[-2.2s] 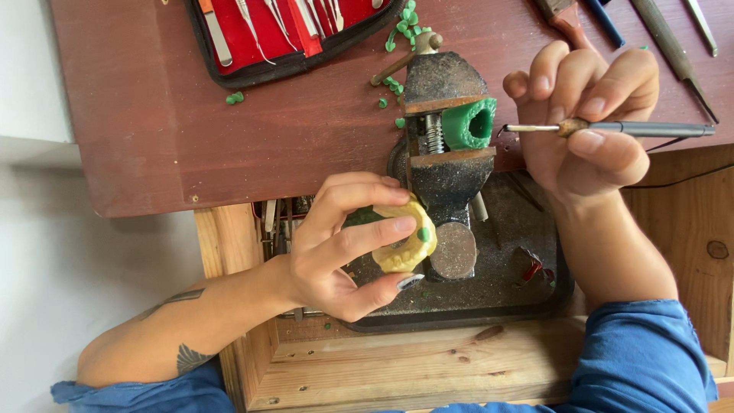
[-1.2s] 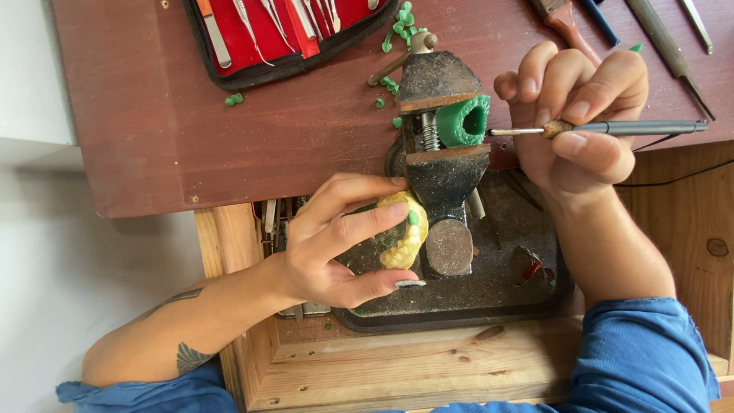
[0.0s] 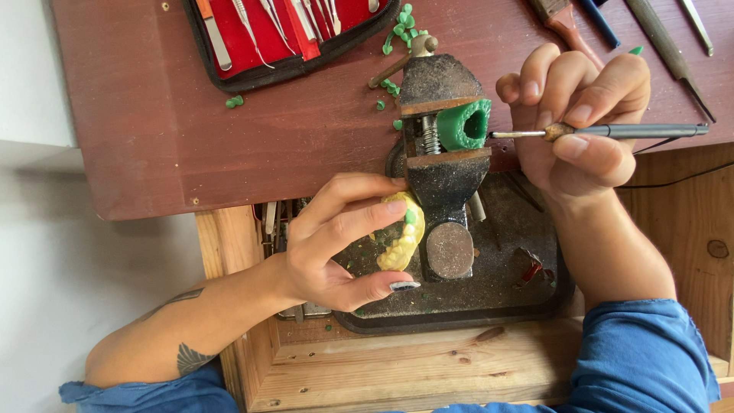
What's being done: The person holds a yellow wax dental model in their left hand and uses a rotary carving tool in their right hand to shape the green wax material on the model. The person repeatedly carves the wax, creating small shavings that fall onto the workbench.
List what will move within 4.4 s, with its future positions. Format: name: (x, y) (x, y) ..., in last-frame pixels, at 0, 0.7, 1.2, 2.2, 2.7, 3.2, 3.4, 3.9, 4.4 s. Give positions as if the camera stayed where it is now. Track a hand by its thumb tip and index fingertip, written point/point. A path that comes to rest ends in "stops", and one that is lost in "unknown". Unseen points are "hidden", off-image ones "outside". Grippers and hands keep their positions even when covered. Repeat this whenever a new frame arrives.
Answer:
yellow dental model: (404, 236) (399, 235) (399, 236) (399, 236) (399, 236) (398, 236) (398, 236) (394, 236) (387, 233)
gray pen-shaped wax carving tool: (601, 132) (602, 134) (602, 134) (603, 133) (602, 133) (602, 133) (602, 133) (605, 138) (562, 228)
left hand: (403, 282)/(400, 207) (387, 275)/(397, 206) (388, 273)/(396, 207) (387, 276)/(398, 208) (387, 276)/(398, 208) (386, 273)/(398, 208) (386, 277)/(397, 208) (379, 270)/(397, 209) (356, 266)/(399, 205)
right hand: (562, 146)/(586, 118) (562, 147)/(585, 119) (565, 146)/(586, 119) (564, 144)/(589, 119) (562, 145)/(587, 121) (562, 143)/(587, 119) (564, 144)/(589, 119) (573, 154)/(595, 124) (498, 236)/(525, 226)

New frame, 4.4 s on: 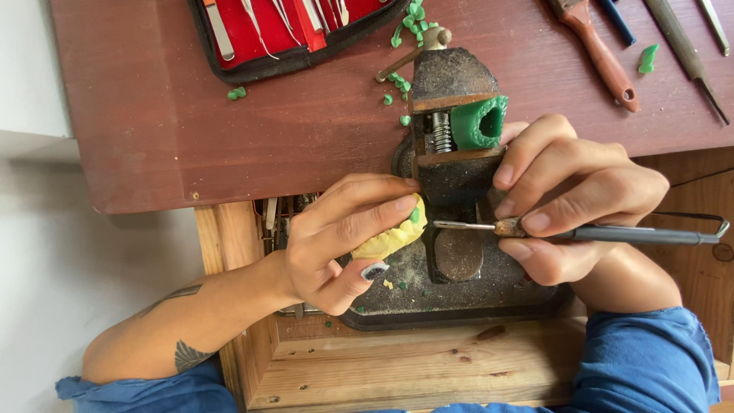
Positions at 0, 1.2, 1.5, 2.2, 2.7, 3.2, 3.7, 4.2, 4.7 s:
yellow dental model: (395, 234) (391, 234) (392, 234) (392, 233) (390, 234) (391, 234) (402, 240) (416, 235) (416, 233)
gray pen-shaped wax carving tool: (577, 232) (560, 236) (560, 236) (563, 235) (559, 236) (560, 237) (569, 237) (572, 245) (570, 245)
left hand: (362, 267)/(407, 205) (360, 267)/(408, 203) (359, 267)/(406, 204) (360, 267)/(405, 204) (358, 264)/(408, 203) (360, 267)/(405, 204) (395, 284)/(406, 216) (437, 297)/(402, 216) (437, 297)/(402, 216)
right hand: (509, 238)/(538, 229) (502, 253)/(527, 234) (504, 254)/(527, 234) (504, 251)/(532, 233) (502, 251)/(526, 238) (502, 250)/(529, 237) (517, 244)/(545, 227) (513, 249)/(540, 234) (509, 251)/(535, 238)

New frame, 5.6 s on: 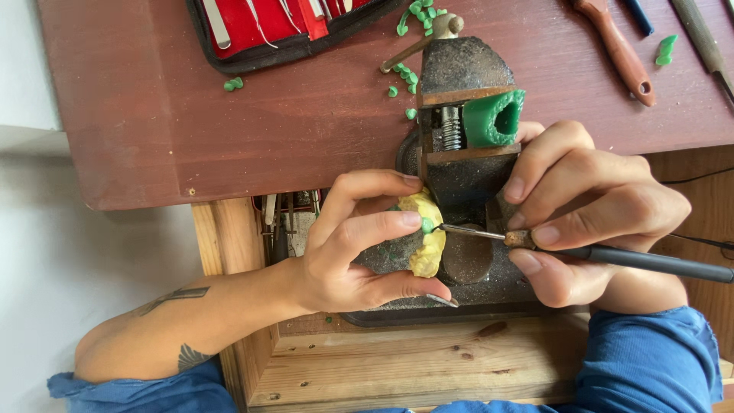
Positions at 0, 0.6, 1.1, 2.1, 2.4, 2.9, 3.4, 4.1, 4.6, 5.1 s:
yellow dental model: (423, 236) (423, 236) (424, 235) (423, 235) (424, 235) (398, 244) (394, 243) (410, 227) stops
gray pen-shaped wax carving tool: (586, 250) (586, 247) (586, 246) (586, 245) (590, 244) (642, 164) (643, 134) stops
left hand: (443, 301)/(408, 218) (443, 301)/(408, 220) (444, 300)/(410, 219) (442, 300)/(409, 221) (444, 299)/(411, 220) (374, 275)/(415, 215) (387, 260)/(406, 213) (410, 246)/(395, 215) stops
right hand: (520, 255)/(554, 242) (523, 247)/(556, 234) (524, 248)/(556, 237) (524, 247)/(554, 235) (528, 242)/(560, 233) (618, 172)/(651, 142) (605, 149)/(634, 114) (595, 155)/(628, 122) stops

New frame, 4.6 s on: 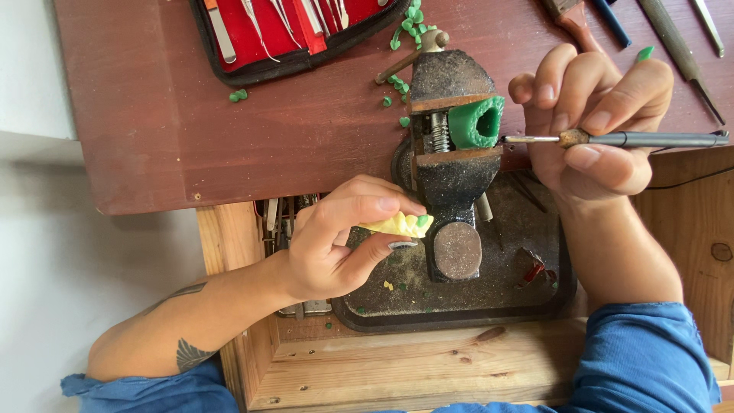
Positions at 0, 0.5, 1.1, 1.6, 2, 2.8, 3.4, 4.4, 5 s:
gray pen-shaped wax carving tool: (615, 139) (615, 139) (616, 138) (616, 139) (616, 139) (617, 139) (618, 139) (567, 232) (564, 234)
left hand: (398, 240)/(390, 209) (402, 238)/(389, 205) (404, 234)/(390, 195) (402, 235)/(389, 194) (401, 235)/(389, 193) (401, 233)/(386, 190) (400, 232)/(386, 190) (397, 239)/(409, 205) (399, 239)/(412, 208)
right hand: (573, 155)/(600, 125) (574, 155)/(599, 126) (574, 152)/(603, 124) (572, 153)/(601, 125) (572, 154)/(602, 125) (576, 153)/(603, 125) (574, 156)/(607, 125) (515, 249)/(542, 236) (511, 251)/(540, 239)

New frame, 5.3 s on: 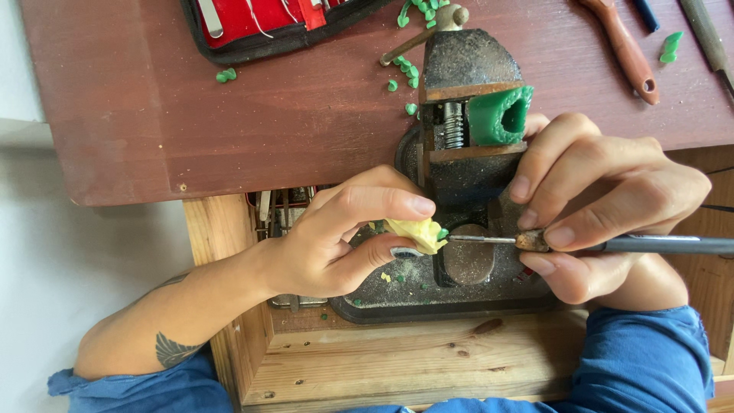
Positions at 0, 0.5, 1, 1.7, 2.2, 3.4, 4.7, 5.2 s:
yellow dental model: (417, 233) (417, 235) (419, 238) (426, 246) stops
gray pen-shaped wax carving tool: (592, 242) (593, 241) (593, 239) (594, 246) (594, 243) (596, 254) stops
left hand: (405, 244)/(421, 210) (404, 245)/(422, 214) (403, 248)/(421, 217) (410, 254)/(424, 229) (411, 256)/(422, 233) (411, 261)/(429, 253) (416, 263)/(430, 255) (417, 265)/(426, 256)
right hand: (534, 257)/(560, 246) (532, 256)/(558, 245) (534, 254)/(568, 239) (538, 262)/(563, 244) (541, 258)/(568, 243) (541, 272)/(565, 255) stops

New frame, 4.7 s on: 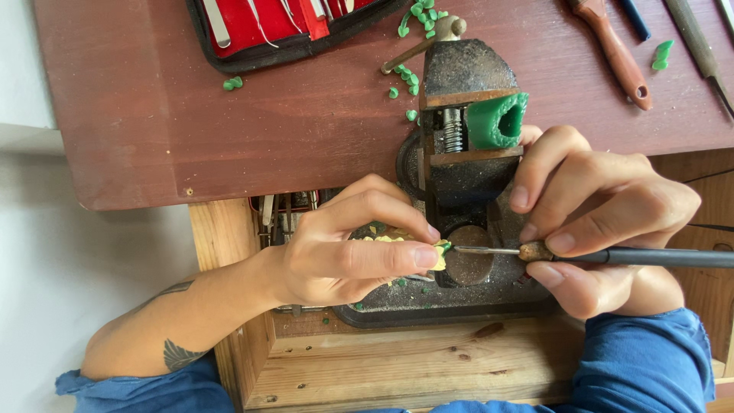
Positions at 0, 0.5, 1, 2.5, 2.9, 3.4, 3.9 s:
left hand: (417, 264)/(430, 256) (418, 267)/(426, 257) (416, 264)/(427, 258) (413, 265)/(427, 258) (413, 264)/(427, 259) (415, 264)/(428, 256) (413, 265)/(420, 242)
right hand: (533, 266)/(567, 251) (535, 269)/(563, 254) (541, 267)/(578, 247) (546, 266)/(572, 239) (545, 267)/(571, 241) (547, 264)/(578, 241) (557, 269)/(587, 243)

